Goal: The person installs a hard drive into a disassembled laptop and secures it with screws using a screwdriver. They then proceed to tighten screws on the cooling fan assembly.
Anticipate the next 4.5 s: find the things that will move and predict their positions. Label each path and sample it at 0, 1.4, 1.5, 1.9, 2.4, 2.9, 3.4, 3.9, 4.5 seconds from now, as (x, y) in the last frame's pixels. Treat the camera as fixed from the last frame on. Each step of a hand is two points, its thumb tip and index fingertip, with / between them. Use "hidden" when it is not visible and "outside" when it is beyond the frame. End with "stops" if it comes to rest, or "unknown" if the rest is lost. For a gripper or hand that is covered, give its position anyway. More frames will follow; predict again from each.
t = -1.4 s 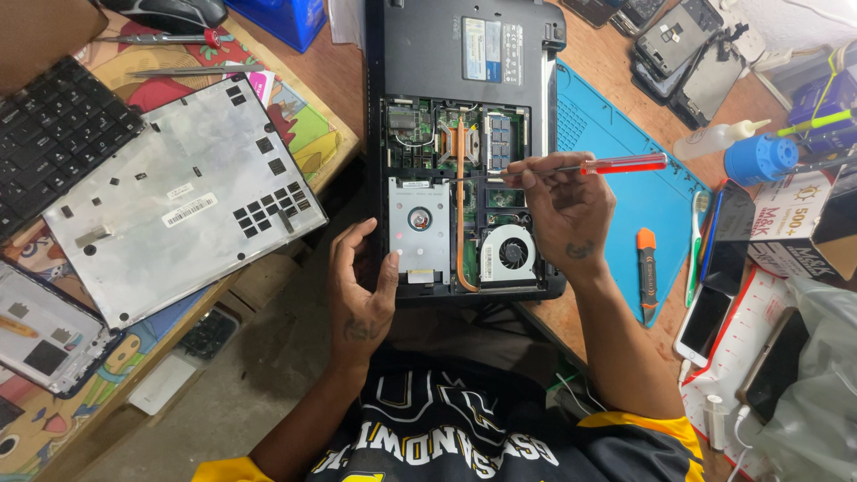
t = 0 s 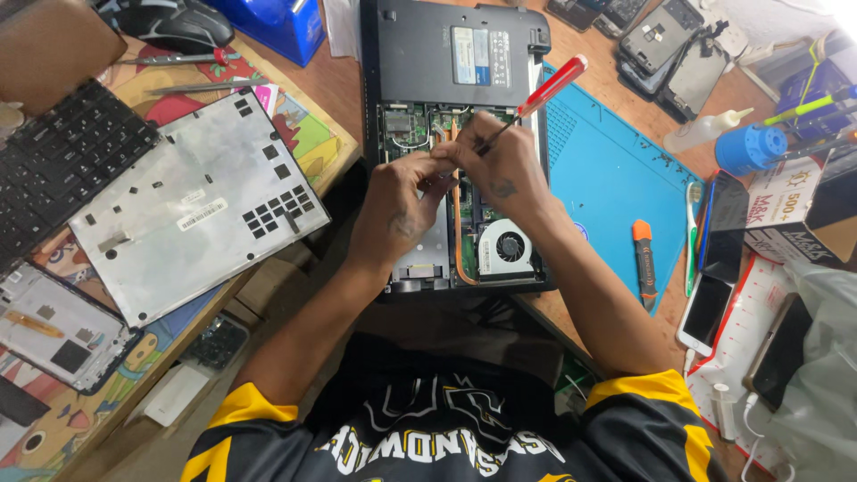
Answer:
red-handled screwdriver: (525, 110) hidden hidden hidden hidden hidden hidden (483, 141) (460, 129)
left hand: (453, 179)/(450, 170) (420, 159)/(431, 148) (416, 159)/(430, 150) (421, 168)/(434, 159) (446, 193)/(443, 185) (438, 191)/(442, 190) (440, 189)/(432, 196) (431, 189)/(426, 186) (423, 199)/(426, 189)
right hand: (439, 147)/(462, 150) (478, 138)/(491, 117) (484, 142)/(509, 114) (483, 150)/(503, 133) (445, 129)/(482, 127) (452, 144)/(491, 93) (473, 164)/(494, 93) (463, 175)/(498, 126) (468, 168)/(484, 121)

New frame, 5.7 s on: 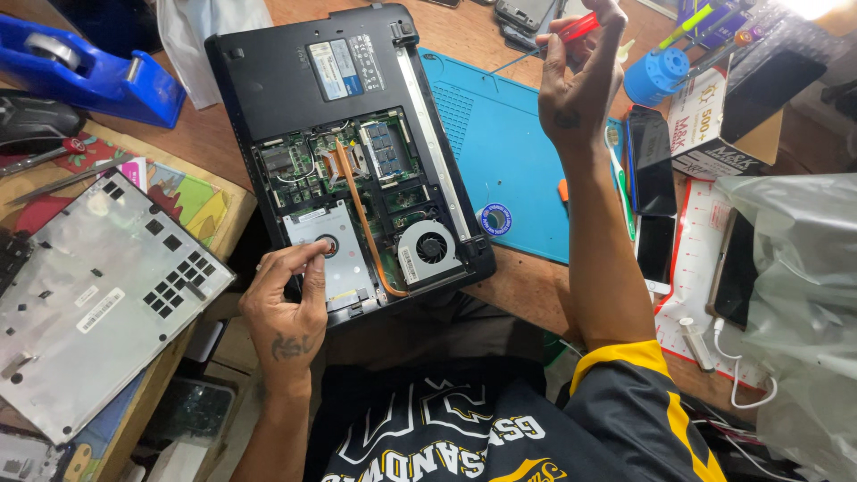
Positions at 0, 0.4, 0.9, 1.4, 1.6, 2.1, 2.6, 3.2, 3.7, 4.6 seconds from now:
red-handled screwdriver: (552, 40) (558, 37) (523, 137) (495, 171) (497, 166) (476, 166) (442, 243) (461, 251) (447, 264) (412, 277)
left hand: (322, 254)/(322, 243) (323, 247)/(322, 235) (366, 208)/(348, 189) (363, 213)/(357, 201) (355, 218)/(352, 212) (344, 234)/(341, 228) (348, 289)/(331, 249) (297, 301)/(272, 281) (307, 291)/(314, 283) (306, 294)/(312, 280)
right hand: (555, 37)/(582, 9) (565, 32)/outside (535, 131)/(593, 97) (503, 166)/(566, 128) (511, 167)/(573, 119) (478, 166)/(555, 115) (441, 242)/(495, 204) (464, 246)/(526, 216) (445, 264)/(489, 230) (415, 274)/(428, 243)

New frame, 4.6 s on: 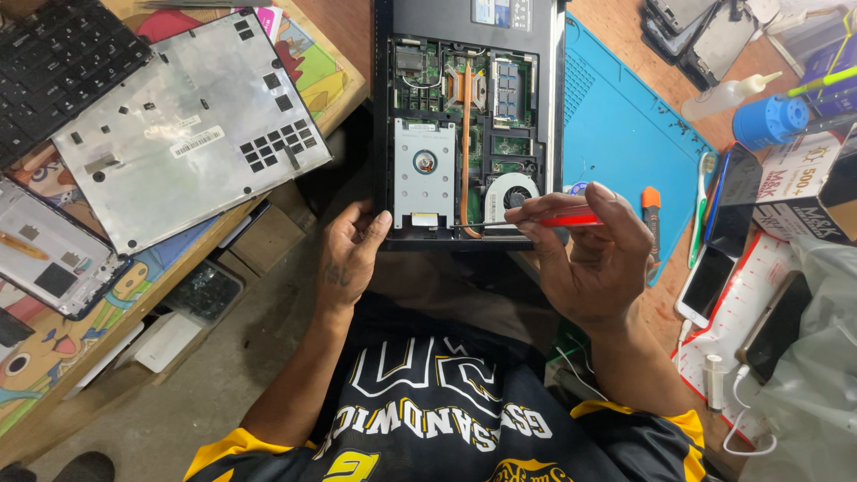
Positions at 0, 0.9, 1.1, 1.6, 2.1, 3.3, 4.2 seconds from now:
red-handled screwdriver: (542, 222) (525, 225) (525, 225) (523, 225) (522, 227) (489, 221) (466, 219)
left hand: (388, 215)/(390, 206) (396, 220)/(391, 203) (397, 221)/(393, 202) (387, 220)/(393, 198) (399, 218)/(396, 194) (388, 230)/(389, 195) (385, 232)/(388, 198)
right hand: (534, 224)/(592, 190) (527, 232)/(572, 193) (523, 228)/(566, 185) (522, 227)/(562, 185) (524, 231)/(566, 191) (488, 226)/(547, 185) (469, 226)/(513, 178)

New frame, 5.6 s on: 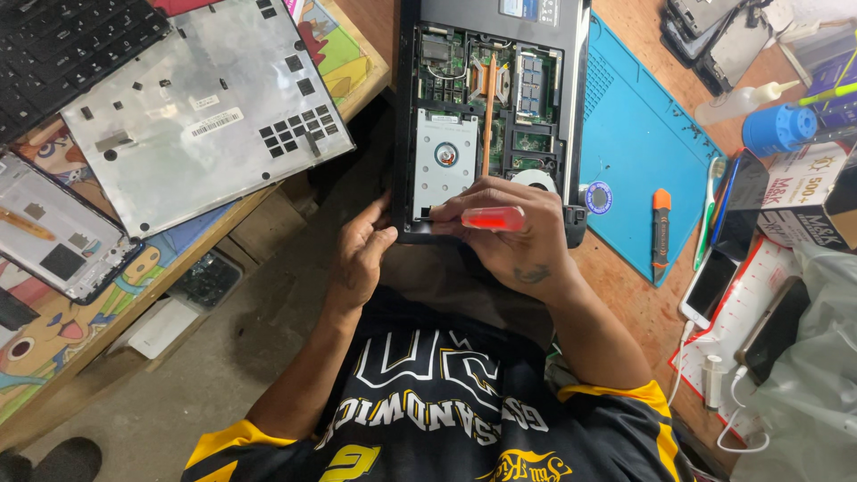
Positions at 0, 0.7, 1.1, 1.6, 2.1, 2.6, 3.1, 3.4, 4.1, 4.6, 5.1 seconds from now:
red-handled screwdriver: (475, 218) (496, 217) (483, 230) (480, 228) (477, 226) (477, 215) (487, 189) (486, 197) (483, 173) (482, 175) (517, 191)
left hand: (391, 230)/(399, 189) (427, 218)/(427, 208) (416, 232)/(381, 176) (432, 242)/(425, 204) (433, 239)/(427, 195) (431, 211)/(429, 202) (422, 214)/(420, 203) (423, 213)/(424, 204) (440, 211)/(423, 208) (397, 210)/(409, 206) (381, 213)/(391, 196)
right hand: (446, 228)/(446, 217) (453, 229)/(471, 154) (456, 252)/(457, 202) (444, 235)/(467, 208) (468, 249)/(469, 222) (449, 228)/(449, 205) (455, 200)/(437, 194) (443, 210)/(458, 190) (440, 197)/(448, 180) (438, 205)/(452, 182) (468, 207)/(470, 182)

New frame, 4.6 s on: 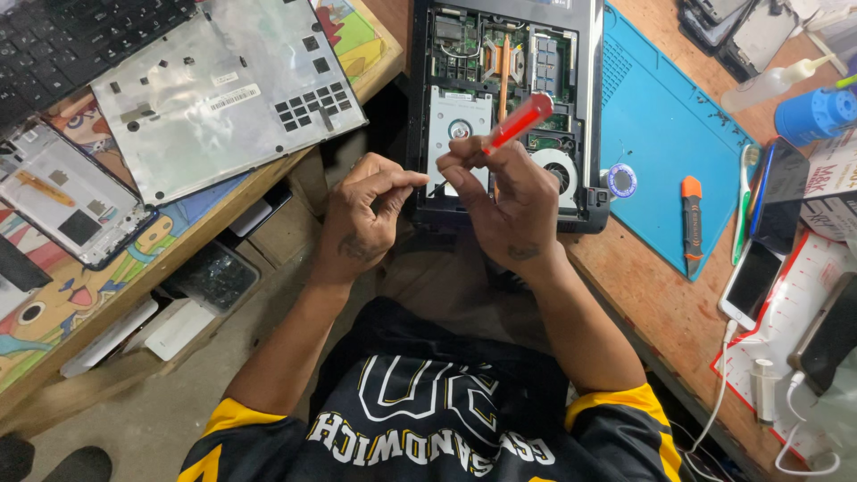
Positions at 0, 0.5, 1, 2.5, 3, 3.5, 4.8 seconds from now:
red-handled screwdriver: (495, 139) (531, 157) (556, 157) (557, 155) (512, 186) (464, 136) (487, 150)
left hand: (411, 183)/(423, 179) (395, 189)/(406, 171) (405, 195)/(413, 177) (408, 201)/(411, 177) (423, 204)/(424, 179) (435, 188)/(432, 178) (426, 187)/(433, 185)
right hand: (451, 172)/(465, 147) (481, 175)/(483, 147) (491, 172)/(496, 152) (492, 175)/(497, 157) (439, 190)/(469, 178) (509, 158)/(493, 126) (486, 185)/(500, 158)

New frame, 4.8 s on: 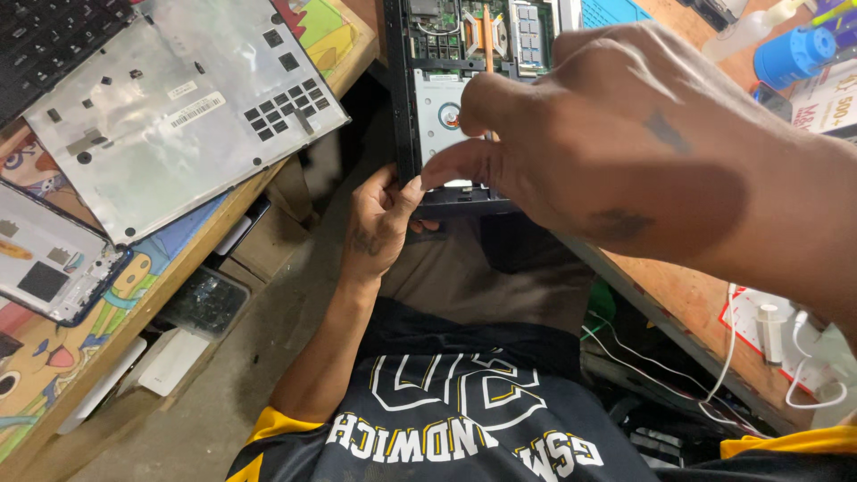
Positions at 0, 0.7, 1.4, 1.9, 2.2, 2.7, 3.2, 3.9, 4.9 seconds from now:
red-handled screwdriver: (487, 138) (442, 184) (439, 178) (449, 170) (448, 167) (463, 160) (526, 162) outside outside
left hand: (420, 180)/(427, 175) (419, 178)/(425, 170) (418, 172)/(427, 171) (419, 171)/(429, 167) (417, 171)/(428, 170) (398, 176)/(429, 175) (406, 177)/(430, 174) (411, 234)/(431, 217) (390, 178)/(381, 151)
right hand: (492, 180)/(502, 145) (499, 189)/(480, 151) (513, 237)/(505, 182) (503, 198)/(494, 168) (505, 186)/(481, 152) (524, 169)/(494, 143) (581, 199)/(548, 160) outside outside

